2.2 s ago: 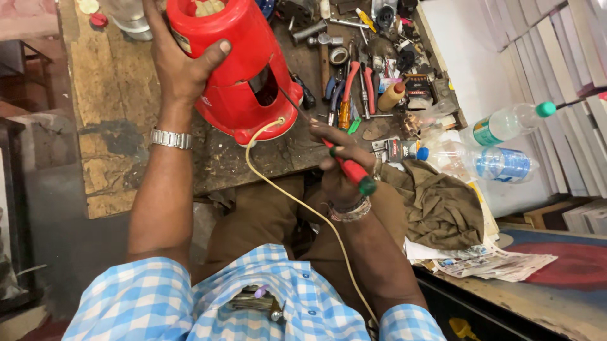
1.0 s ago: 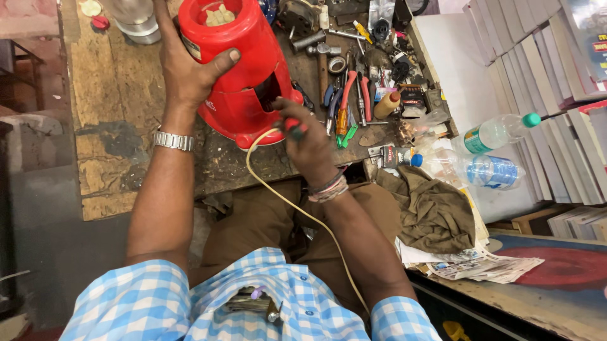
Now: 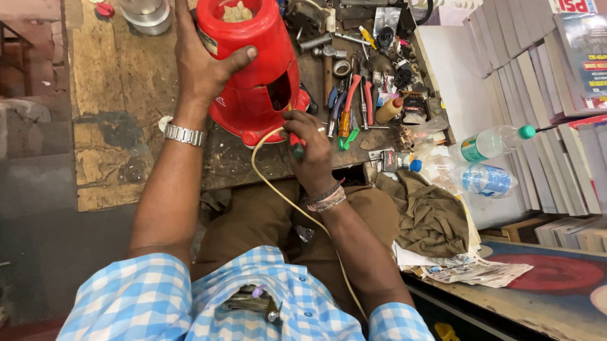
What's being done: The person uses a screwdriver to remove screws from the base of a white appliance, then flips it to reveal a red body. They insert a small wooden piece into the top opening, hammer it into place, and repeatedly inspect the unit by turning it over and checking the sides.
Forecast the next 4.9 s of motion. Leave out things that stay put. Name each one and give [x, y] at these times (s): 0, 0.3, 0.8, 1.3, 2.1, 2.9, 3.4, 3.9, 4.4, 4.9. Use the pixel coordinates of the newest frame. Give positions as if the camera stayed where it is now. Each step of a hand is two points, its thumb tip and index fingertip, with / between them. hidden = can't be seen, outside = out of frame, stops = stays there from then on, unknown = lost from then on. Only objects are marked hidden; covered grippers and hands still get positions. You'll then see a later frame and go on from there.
red mixer grinder base: [254, 72] [252, 74] [255, 80] [265, 94] [240, 104] [240, 101] [240, 101] [239, 100] [239, 100] [241, 93]
screwdriver with red and green handle: [296, 140] [301, 129] [390, 128] [376, 116] [363, 105] stops
left hand: [250, 58]/outside [256, 64]/outside [258, 74]/[188, 1] [261, 100]/[209, 48] [205, 45]/[206, 48] [210, 49]/[211, 50] [206, 43]/[208, 46] [214, 49]/[218, 47] [215, 50]/[220, 46] [221, 50]/[222, 37]
right hand: [287, 132]/[290, 123] [286, 127]/[289, 116] [373, 123]/[380, 118] [368, 121]/[377, 112] [332, 124]/[337, 99] [326, 124]/[330, 103] [328, 123]/[330, 105] [326, 124]/[328, 106] [293, 147]/[296, 138] [272, 148]/[278, 135]

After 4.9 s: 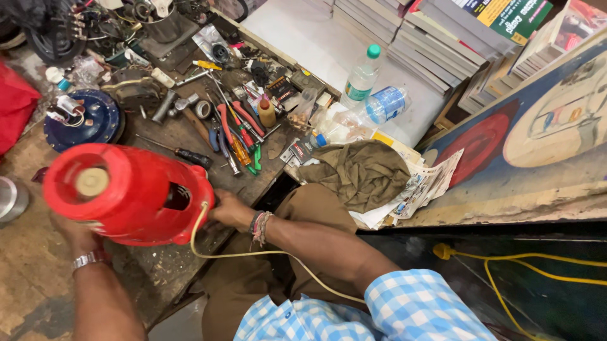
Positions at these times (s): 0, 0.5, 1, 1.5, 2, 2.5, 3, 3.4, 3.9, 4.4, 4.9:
red mixer grinder base: [131, 195] [89, 174] [96, 174] [90, 181] [91, 186] [91, 186] [91, 186] [91, 183] stops
left hand: [77, 179]/[70, 167] [35, 175]/[41, 155] [35, 176]/[45, 159] unknown
right hand: [199, 214]/[200, 197] [189, 196]/[182, 174] [189, 199]/[182, 177] [188, 205]/[183, 179] [188, 213]/[182, 187] stops

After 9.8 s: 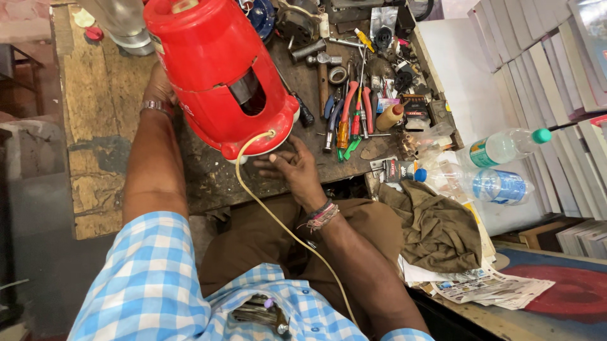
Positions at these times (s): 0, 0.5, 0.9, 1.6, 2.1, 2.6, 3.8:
red mixer grinder base: [221, 76] [221, 74] [221, 74] [221, 74] [249, 113] [253, 115] [256, 107]
cream power cord with plug: [301, 241] [301, 241] [301, 241] [301, 241] hidden hidden outside
left hand: [187, 42]/[198, 39] [192, 48]/[199, 38] [194, 50]/[199, 35] [188, 46]/[194, 32] [214, 57]/[209, 58] [218, 65]/[212, 57] [268, 61]/[260, 62]
right hand: [273, 156]/[279, 132] [273, 155]/[280, 132] [274, 155]/[279, 132] [273, 156]/[276, 136] [281, 164]/[280, 145] [314, 159]/[315, 147] outside

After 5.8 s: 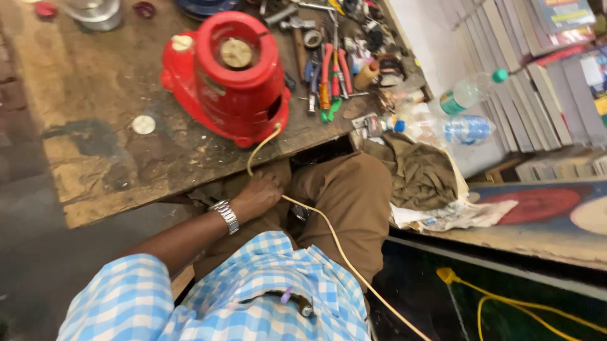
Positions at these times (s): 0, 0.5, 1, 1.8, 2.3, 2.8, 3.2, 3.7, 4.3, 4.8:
cream power cord with plug: [318, 212] [335, 225] [192, 80] [264, 139] [243, 124] [243, 128] [243, 129] [239, 134] stops
left hand: [277, 196]/[276, 195] [282, 227]/[283, 221] [146, 82]/[158, 82] [263, 169]/[266, 162] [197, 97]/[197, 100] [225, 125]/[223, 125] [229, 127]/[226, 130] [225, 134]/[218, 137] [225, 136]/[221, 139] [227, 136]/[225, 142]

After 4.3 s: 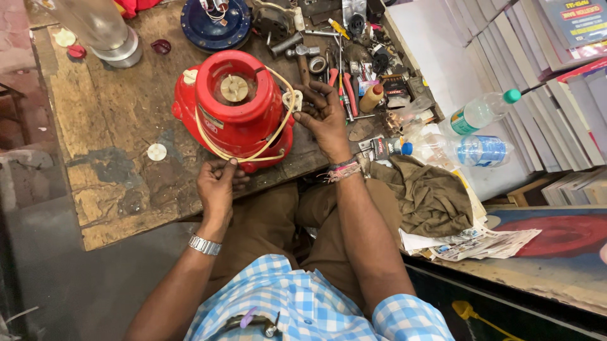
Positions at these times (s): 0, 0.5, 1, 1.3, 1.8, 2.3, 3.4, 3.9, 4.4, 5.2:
red mixer grinder base: [234, 110] [234, 110] [238, 108] [239, 109] [245, 109] [239, 108] [246, 109] [253, 112] [253, 105] [323, 37]
cream power cord with plug: [246, 158] [245, 160] [259, 156] [253, 156] [253, 157] [253, 157] [253, 157] [253, 157] [253, 157] [343, 102]
left hand: [232, 160]/[228, 163] [234, 161]/[232, 166] [245, 154]/[188, 93] [243, 149]/[188, 85] [263, 123]/[240, 73] [268, 120]/[238, 88] [269, 122]/[229, 44] [262, 129]/[222, 43] [260, 112]/[222, 34] [323, 68]/outside
right hand: [296, 115]/[311, 85] [299, 119]/[301, 97] [281, 125]/[294, 85] [282, 135]/[291, 92] [270, 140]/[283, 94] [271, 139]/[283, 90] [298, 160]/[305, 156] [288, 172]/[293, 157] [283, 172]/[294, 161] [316, 109]/[330, 93]

